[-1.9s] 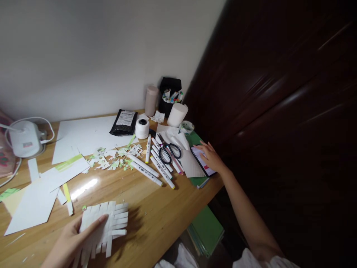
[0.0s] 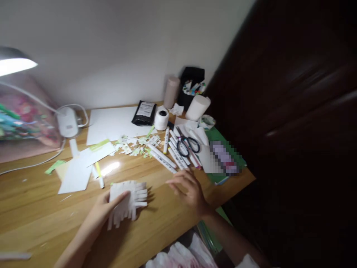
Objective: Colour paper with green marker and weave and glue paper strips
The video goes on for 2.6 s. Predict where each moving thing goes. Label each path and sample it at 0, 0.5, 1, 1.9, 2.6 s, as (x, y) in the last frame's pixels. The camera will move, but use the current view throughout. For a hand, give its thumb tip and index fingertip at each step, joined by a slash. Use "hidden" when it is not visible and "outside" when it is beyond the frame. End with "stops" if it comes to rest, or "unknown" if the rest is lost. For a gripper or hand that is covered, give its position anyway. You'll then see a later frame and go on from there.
left hand: (129, 191)/(126, 194) (124, 191)/(131, 201) (129, 195)/(131, 203) (130, 193)/(129, 203) (128, 188)/(127, 200)
right hand: (174, 185)/(170, 182) (132, 198)/(132, 197) (133, 196)/(136, 196) (146, 189)/(146, 190) (237, 175)/(238, 170)

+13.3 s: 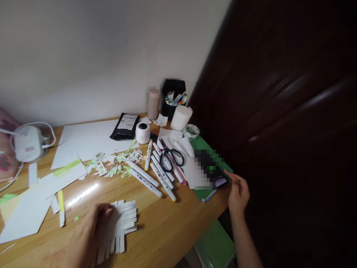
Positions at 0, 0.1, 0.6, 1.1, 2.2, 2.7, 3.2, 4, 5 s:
left hand: (109, 213)/(110, 211) (108, 212)/(110, 211) (114, 213)/(114, 212) stops
right hand: (234, 180)/(231, 176) (234, 175)/(230, 170) (235, 174)/(223, 168) (235, 175)/(224, 169) (234, 175)/(224, 171) (238, 190)/(231, 188) (235, 189)/(228, 187) (231, 188)/(224, 184) (230, 186)/(226, 183)

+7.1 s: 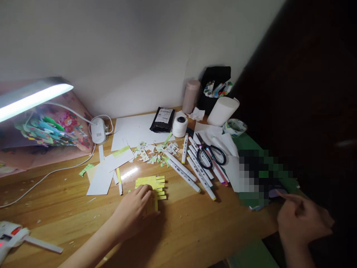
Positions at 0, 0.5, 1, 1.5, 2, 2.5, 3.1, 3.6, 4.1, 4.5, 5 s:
left hand: (158, 210)/(154, 201) (160, 204)/(155, 200) (157, 198)/(154, 196) (160, 200)/(155, 196) (153, 199)/(157, 198) (156, 199)/(157, 199) (157, 187)/(159, 179) (159, 185)/(157, 183) (152, 181)/(154, 180) (156, 185)/(158, 182) (155, 183)/(156, 183)

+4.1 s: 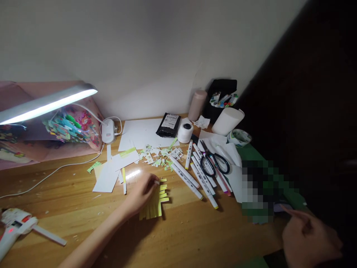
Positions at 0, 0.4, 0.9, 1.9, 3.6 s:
right hand: (300, 217)/(290, 208) (302, 217)/(291, 209) (302, 218)/(291, 208) (319, 204)/(289, 187) (295, 198)/(285, 189)

